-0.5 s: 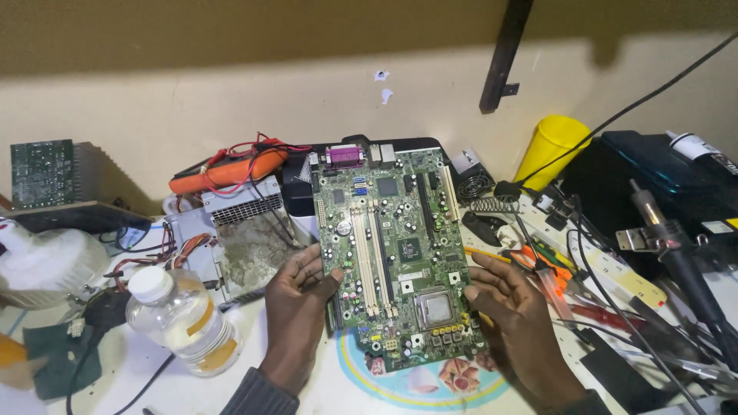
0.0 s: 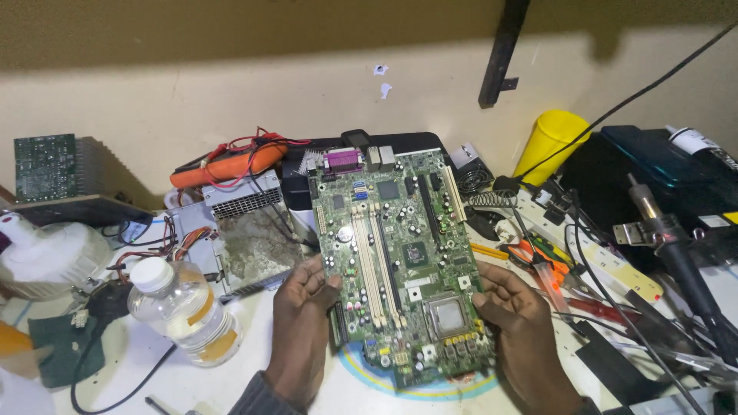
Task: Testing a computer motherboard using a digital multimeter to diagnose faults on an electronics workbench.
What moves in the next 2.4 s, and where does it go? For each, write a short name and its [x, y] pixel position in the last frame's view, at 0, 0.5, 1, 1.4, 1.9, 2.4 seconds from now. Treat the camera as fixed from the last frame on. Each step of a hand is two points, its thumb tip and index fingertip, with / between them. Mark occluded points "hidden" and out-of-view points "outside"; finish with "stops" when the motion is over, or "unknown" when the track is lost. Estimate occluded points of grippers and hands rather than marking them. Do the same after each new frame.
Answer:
green computer motherboard: [400, 263] [423, 352] [407, 331] stops
left hand: [337, 280]/[322, 255] [361, 375]/[343, 380] [349, 335]/[329, 346] [343, 326]/[322, 345] outside/[391, 413] [309, 414]/outside

